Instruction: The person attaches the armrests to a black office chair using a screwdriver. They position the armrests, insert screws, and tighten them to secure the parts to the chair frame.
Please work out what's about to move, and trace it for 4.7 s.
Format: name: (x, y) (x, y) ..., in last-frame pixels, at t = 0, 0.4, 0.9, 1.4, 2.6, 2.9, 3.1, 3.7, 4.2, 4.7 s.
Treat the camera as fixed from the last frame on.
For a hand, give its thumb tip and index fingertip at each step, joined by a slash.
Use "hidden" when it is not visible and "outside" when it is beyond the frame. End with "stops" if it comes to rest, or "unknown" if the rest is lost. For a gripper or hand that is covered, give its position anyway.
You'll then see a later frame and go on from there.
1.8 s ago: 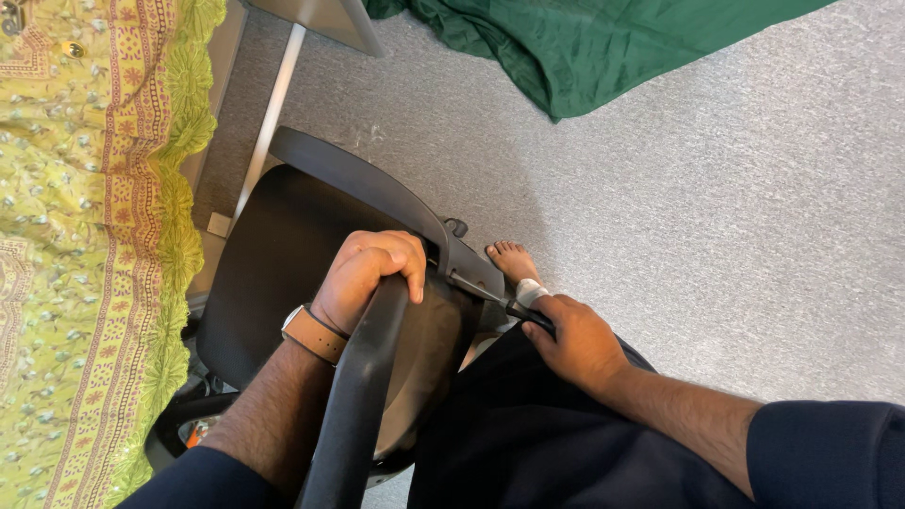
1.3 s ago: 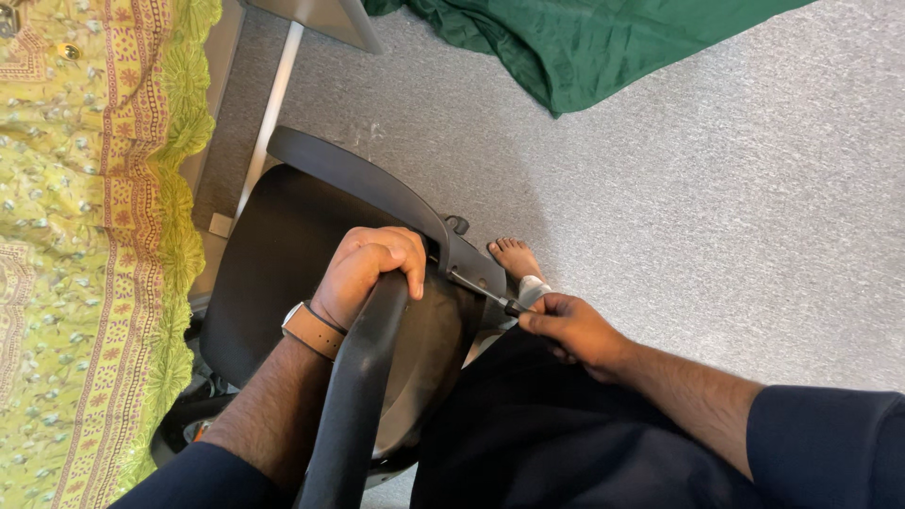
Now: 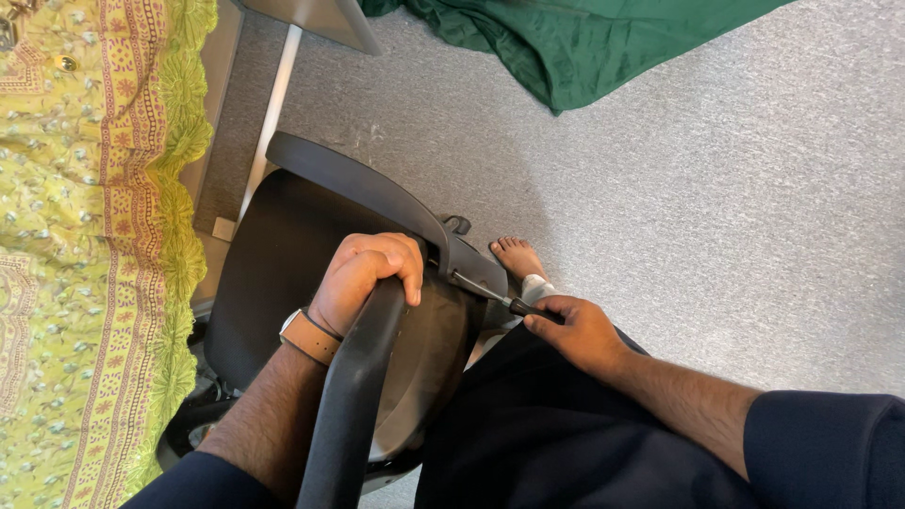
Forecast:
black office chair: (351, 308) (349, 308) (349, 309) (348, 307) (345, 311) (348, 311) (349, 313) (363, 320) (371, 317) (362, 319)
black-handled screwdriver: (516, 305) (515, 306) (512, 304) (505, 309) (513, 313) (523, 292) (508, 259) (439, 296) (516, 286) (492, 269)
left hand: (391, 266)/(407, 297) (389, 264)/(407, 296) (385, 263)/(402, 296) (389, 269)/(406, 297) (400, 277)/(414, 302) (402, 274)/(413, 304) (403, 272)/(413, 303) (345, 245)/(360, 261) (442, 228)/(449, 249) (456, 234)/(467, 246)
right hand: (529, 322)/(530, 321) (528, 322)/(531, 317) (519, 311)/(526, 325) (509, 320)/(523, 318) (511, 306)/(518, 335) (505, 309)/(519, 317) (477, 292)/(489, 268) (418, 347)/(396, 272) (474, 312)/(493, 291) (467, 292)/(493, 284)

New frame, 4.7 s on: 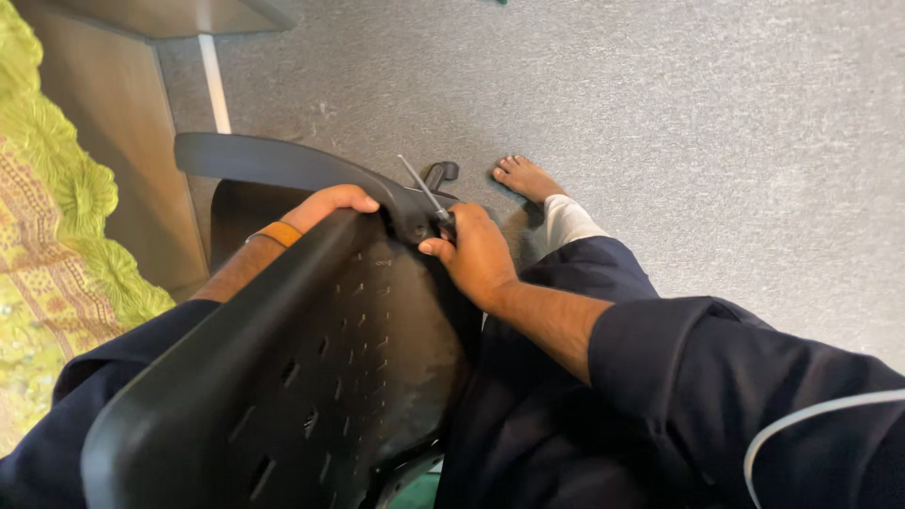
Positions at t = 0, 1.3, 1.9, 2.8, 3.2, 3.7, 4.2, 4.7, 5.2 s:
black office chair: (318, 311) (309, 308) (309, 308) (332, 311) (341, 306) (350, 308) (351, 310) (355, 312) (369, 296)
black-handled screwdriver: (443, 216) (475, 237) (474, 232) (473, 227) (479, 235) (482, 238) (479, 239) (485, 233) (498, 209)
left hand: (390, 190)/(410, 201) (361, 170)/(376, 200) (360, 170)/(378, 199) (363, 171)/(394, 200) (369, 171)/(389, 201) (369, 176)/(381, 205) (367, 180)/(382, 211) (379, 178)/(393, 207) (390, 172)/(414, 208)
right hand: (423, 249)/(450, 233) (485, 255)/(489, 235) (487, 248)/(481, 225) (480, 238)/(486, 229) (483, 243)/(497, 242) (486, 247)/(499, 246) (485, 247)/(496, 244) (487, 240)/(489, 222) (507, 216)/(520, 206)

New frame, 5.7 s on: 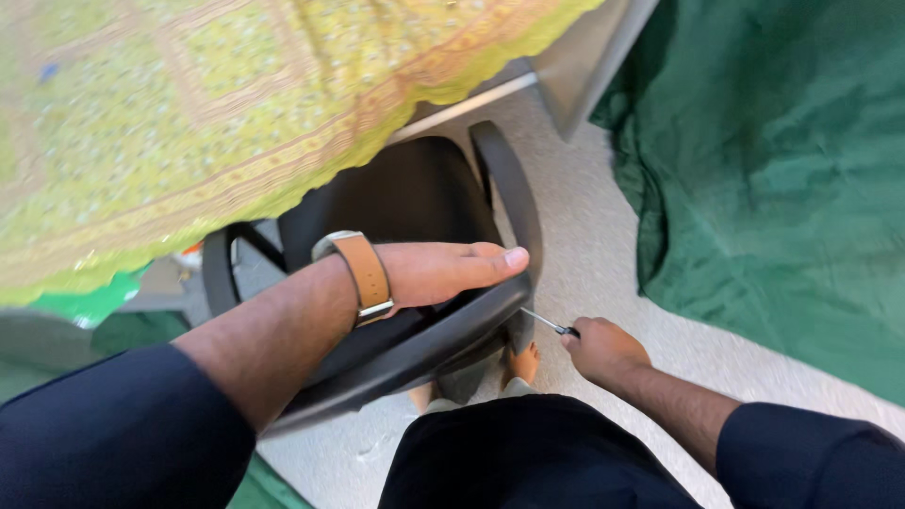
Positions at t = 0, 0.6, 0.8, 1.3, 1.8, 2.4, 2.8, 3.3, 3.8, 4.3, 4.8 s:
black office chair: (396, 283) (402, 282) (399, 295) (405, 335) (355, 286) (355, 286) (355, 286) (355, 286) (285, 187) (286, 152) (292, 166)
black-handled screwdriver: (564, 331) (576, 317) (571, 334) (618, 500) (613, 487) (607, 496) (572, 381) (563, 203) outside outside outside
left hand: (524, 267)/(526, 272) (477, 301)/(444, 272) (459, 291)/(420, 256) (425, 459)/(393, 427) (475, 415)/(470, 406) (497, 421)/(490, 418) (364, 428)/(368, 424) (241, 333)/(250, 331) (153, 127)/(143, 124) (222, 118)/(214, 131) (220, 113)/(215, 124)
right hand: (564, 337)/(576, 341) (572, 317)/(580, 326) (562, 323)/(569, 338) (605, 464)/(607, 467) (593, 454)/(594, 434) (594, 463)/(595, 448) (556, 369)/(565, 362) (559, 216)/(564, 220) (517, 43)/(518, 41) outside outside

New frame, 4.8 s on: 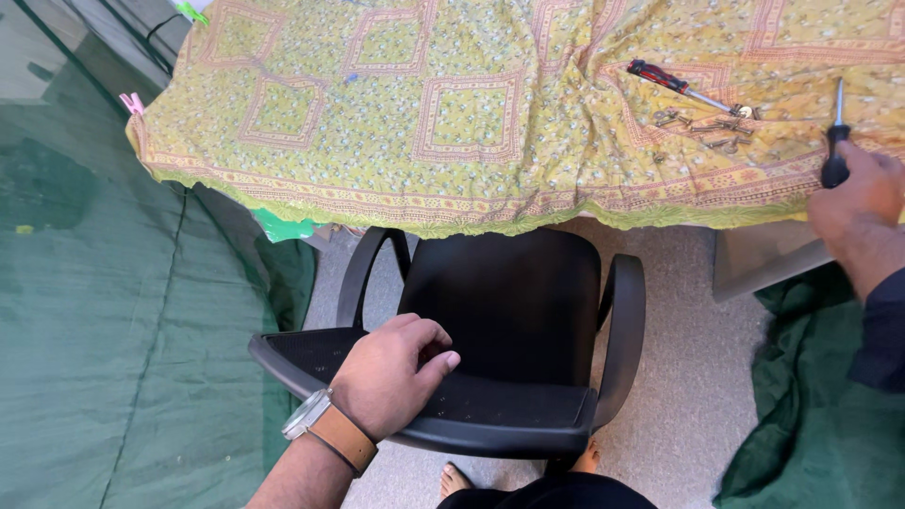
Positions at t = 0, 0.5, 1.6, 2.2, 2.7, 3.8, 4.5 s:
black office chair: (474, 361) (475, 399) (505, 371) (509, 376) (538, 370) (641, 164) (627, 42)
black-handled screwdriver: (837, 136) (816, 172) stops
left hand: (452, 359)/(440, 353) (306, 335)/(315, 332) (362, 321)/(381, 326) (358, 319)/(391, 318) (343, 318)/(391, 303) (389, 108)/(420, 91) outside
right hand: (827, 193)/(841, 162) (656, 429)/(665, 386) (661, 386)/(658, 381) (693, 368)/(656, 356) (761, 358)/(715, 337) outside/(882, 26) outside

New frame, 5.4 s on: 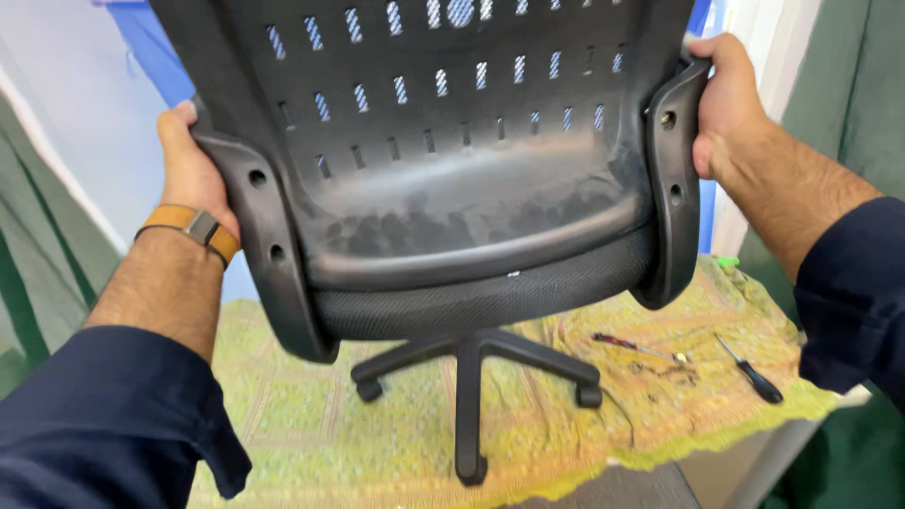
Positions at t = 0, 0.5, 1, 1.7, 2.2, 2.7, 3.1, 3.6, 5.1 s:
black office chair: (460, 205) (469, 204) (471, 202) (494, 145) (442, 139) (457, 159) (466, 169) (436, 152) (500, 157)
left hand: (188, 102)/(256, 106) (211, 82)/(260, 102) (216, 134)/(283, 145) (600, 145)/(572, 112) (631, 59)/(634, 6) (619, 114)/(591, 31) (636, 97)/(595, 33) (626, 50)/(603, 48) (286, 108)/(244, 111)
right hand: (697, 33)/(644, 59) (700, 57)/(655, 96) (703, 37)/(645, 89) (698, 88)/(658, 116) (636, 106)/(613, 118) (605, 116)/(578, 124) (607, 112)/(578, 114) (632, 96)/(602, 101) (691, 74)/(664, 94)

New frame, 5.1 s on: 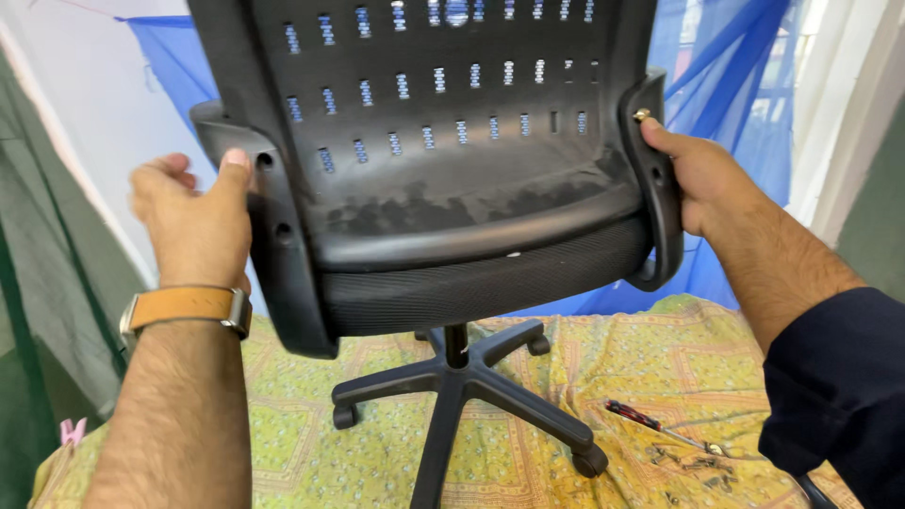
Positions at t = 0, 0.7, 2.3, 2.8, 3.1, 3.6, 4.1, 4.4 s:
black office chair: (452, 205) (462, 201) (436, 252) (442, 251) (445, 250) (451, 248) (482, 197) (471, 196)
small metal screw: hidden hidden hidden hidden (619, 425) (652, 362) (685, 241) (560, 138)
left hand: (229, 161)/(190, 163) (255, 152)/(292, 161) (244, 159)/(275, 151) unknown
right hand: (646, 123)/(622, 141) (646, 131)/(629, 151) (679, 420)/(674, 412) (634, 431)/(631, 432) (636, 429)/(632, 430) (661, 359)/(661, 355) (679, 240)/(692, 247) (569, 156)/(583, 149)

